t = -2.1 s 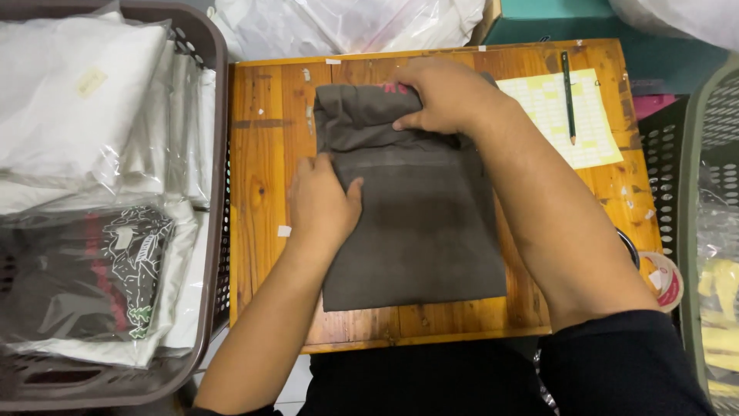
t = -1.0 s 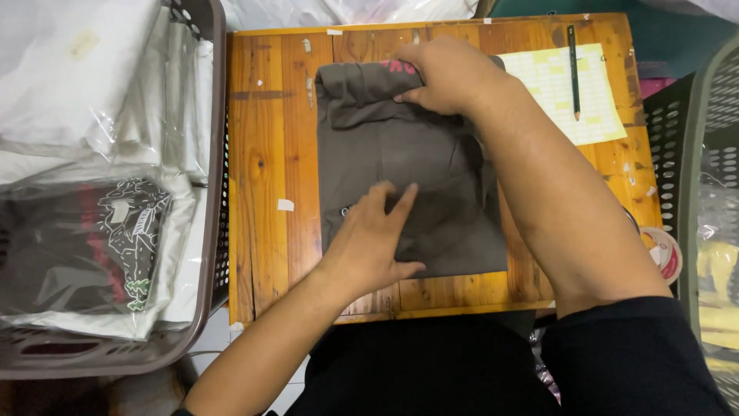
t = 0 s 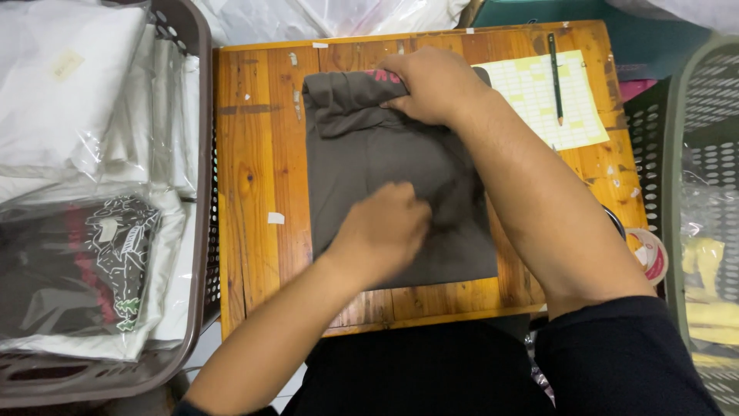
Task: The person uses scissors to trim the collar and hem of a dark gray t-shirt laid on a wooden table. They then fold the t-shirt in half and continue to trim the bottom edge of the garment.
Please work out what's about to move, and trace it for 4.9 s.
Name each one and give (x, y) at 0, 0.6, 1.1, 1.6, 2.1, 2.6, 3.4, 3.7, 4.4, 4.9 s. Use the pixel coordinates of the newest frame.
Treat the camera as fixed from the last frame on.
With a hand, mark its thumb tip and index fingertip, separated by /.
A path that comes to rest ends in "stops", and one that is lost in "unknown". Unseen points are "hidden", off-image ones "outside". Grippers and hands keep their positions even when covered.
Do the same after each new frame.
dark gray printed t-shirt: (398, 176) (397, 245) (385, 222) (376, 142) (391, 154) (405, 192) (401, 181) (402, 165) (407, 204) (408, 199)
left hand: (422, 224)/(409, 232) (409, 354)/(408, 351) (417, 321)/(400, 313) (374, 270)/(374, 214) (361, 271)/(363, 262) (374, 204)/(355, 187) (336, 83)/(327, 61) (327, 77)/(296, 16) (303, 181)/(332, 171) (391, 299)/(395, 238)
right hand: (386, 106)/(385, 74) (401, 219)/(399, 183) (360, 215)/(360, 154) (367, 145)/(365, 81) (435, 246)/(414, 228) (447, 220)/(442, 197) (433, 62)/(449, 31) (459, 54)/(470, 29) (511, 177)/(479, 155) (431, 277)/(430, 248)

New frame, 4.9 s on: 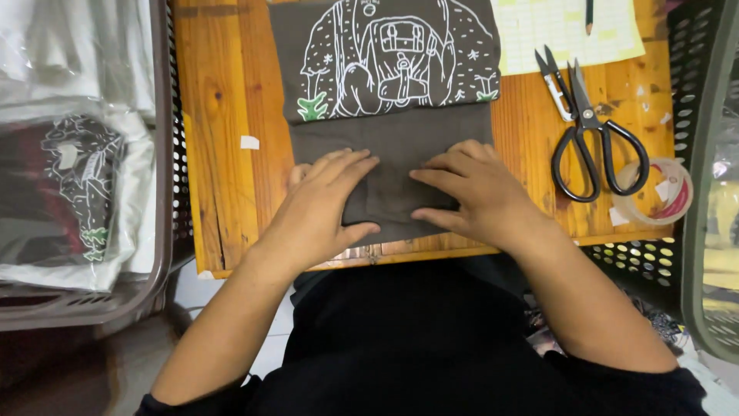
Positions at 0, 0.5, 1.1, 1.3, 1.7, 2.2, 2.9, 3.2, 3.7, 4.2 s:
dark gray printed t-shirt: (390, 118) (390, 114) (393, 114) (401, 103) (396, 121) (405, 112) (393, 97) (392, 91) (388, 87) (378, 77)
left hand: (370, 233)/(375, 164) (353, 216)/(362, 199) (473, 207)/(447, 183) (446, 155)/(438, 145) (456, 86)/(463, 79) (406, 91)/(414, 85) (386, 180)/(352, 172) (377, 189)/(375, 185) (391, 131)/(364, 81) (323, 79)/(333, 101)
right hand: (416, 210)/(416, 177) (491, 133)/(465, 118) (470, 139)/(473, 117) (477, 98)/(476, 98) (473, 115)/(480, 55) (492, 45)/(482, 61) (460, 77)/(459, 55) (403, 144)/(353, 139) (430, 51)/(443, 33) (426, 66)/(430, 16)

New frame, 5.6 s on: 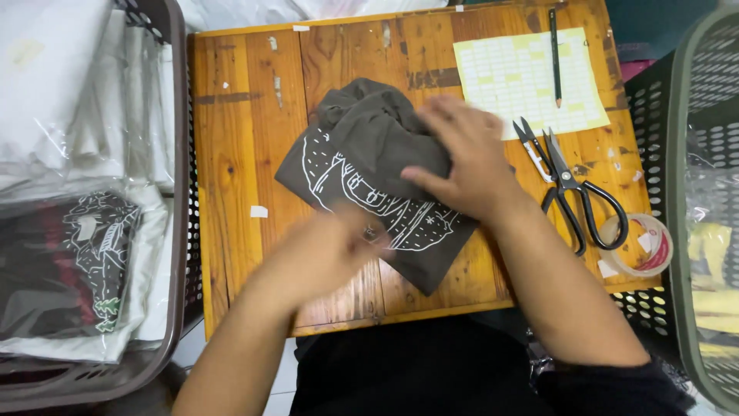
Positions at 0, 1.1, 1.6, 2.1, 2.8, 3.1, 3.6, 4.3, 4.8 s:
dark gray printed t-shirt: (383, 176) (395, 181) (392, 185) (395, 195) (387, 202) stops
large black-handled scissors: (574, 192) (574, 192) (574, 192) (574, 192) (574, 192) (574, 192) (574, 192) (570, 190) (495, 256)
left hand: (387, 246)/(379, 231) (413, 198)/(407, 195) (355, 174)/(333, 164) (409, 183)/(411, 188) (398, 230)/(407, 217) (387, 222)/(401, 212) (388, 225)/(385, 203) (393, 229)/(385, 205) (379, 224)/(377, 224)
right hand: (400, 174)/(417, 111) (477, 127)/(485, 131) (481, 170)/(499, 129) (495, 200)/(531, 133) (467, 242)/(466, 213) (473, 233)/(467, 216) (573, 225)/(591, 198) (566, 219)/(592, 170) (460, 276)/(485, 226)

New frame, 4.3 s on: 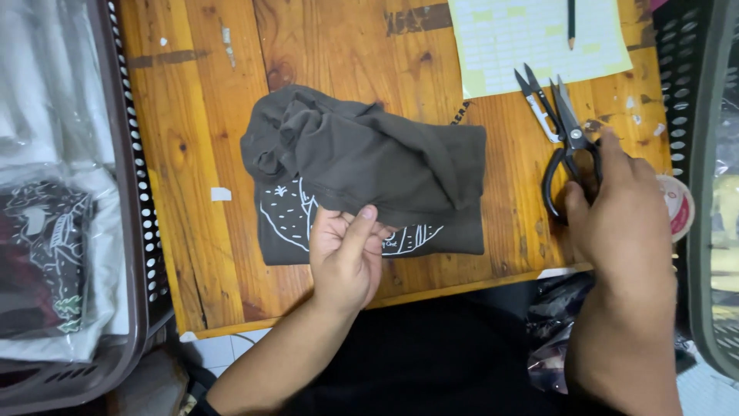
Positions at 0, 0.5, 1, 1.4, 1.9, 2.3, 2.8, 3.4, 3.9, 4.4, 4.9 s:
dark gray printed t-shirt: (365, 179) (363, 176) (355, 177) (354, 175) stops
large black-handled scissors: (580, 150) (491, 231) (462, 235) (474, 234) (482, 241) (481, 240) (484, 243) (479, 241) (473, 237) stops
left hand: (370, 212)/(360, 184) (355, 206)/(353, 206) (382, 217)/(345, 177) (384, 220)/(350, 182) (385, 225)/(363, 190) (388, 226)/(360, 179) (388, 224)/(358, 178) (381, 224)/(354, 195) (386, 224)/(361, 188) stops
right hand: (574, 187)/(608, 127) (451, 258)/(479, 201) (448, 242)/(454, 207) (446, 254)/(472, 203) (458, 256)/(481, 205) (453, 253)/(482, 204) (457, 253)/(483, 206) (451, 252)/(479, 205) (443, 251)/(474, 203) (442, 247)/(471, 206) (437, 251)/(468, 207)

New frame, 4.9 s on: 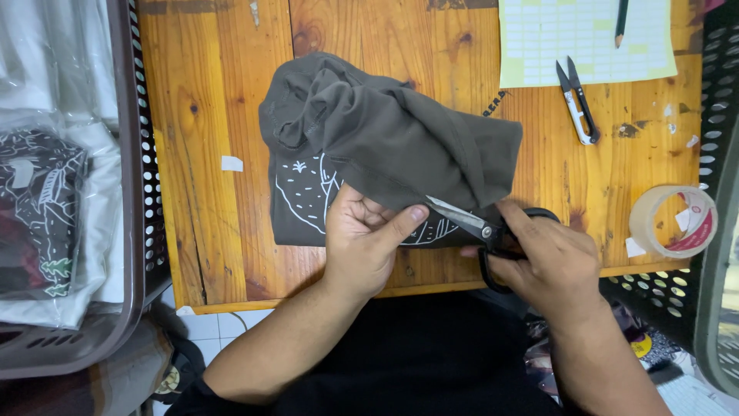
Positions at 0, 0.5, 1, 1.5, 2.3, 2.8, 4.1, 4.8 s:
dark gray printed t-shirt: (386, 154) (385, 153) (384, 153) (383, 153) (384, 154) (384, 154) (383, 155) (414, 168)
large black-handled scissors: (493, 235) (491, 235) (491, 237) (492, 237) (494, 237) (495, 237) (492, 236) (536, 249)
left hand: (420, 212)/(396, 175) (417, 212)/(398, 177) (418, 212)/(397, 194) (418, 213)/(398, 195) (420, 214)/(399, 206) (422, 214)/(386, 224) (413, 211)/(402, 207) (455, 217)/(437, 213)
right hand: (461, 247)/(501, 203) (458, 245)/(503, 205) (463, 245)/(503, 204) (465, 245)/(503, 204) (461, 251)/(504, 204) (462, 249)/(505, 204) (456, 246)/(500, 205) (523, 277)/(528, 243)

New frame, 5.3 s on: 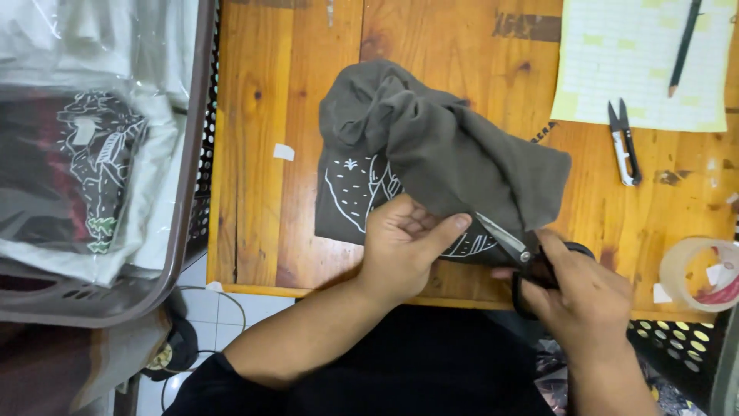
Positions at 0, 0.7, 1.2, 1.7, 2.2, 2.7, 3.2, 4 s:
left hand: (464, 222)/(449, 219) (462, 226)/(439, 231) (466, 227)/(434, 230) (472, 232)/(446, 233) (463, 226)/(450, 209) (465, 225)/(453, 188) (466, 226)/(454, 189) (469, 229)/(455, 207)

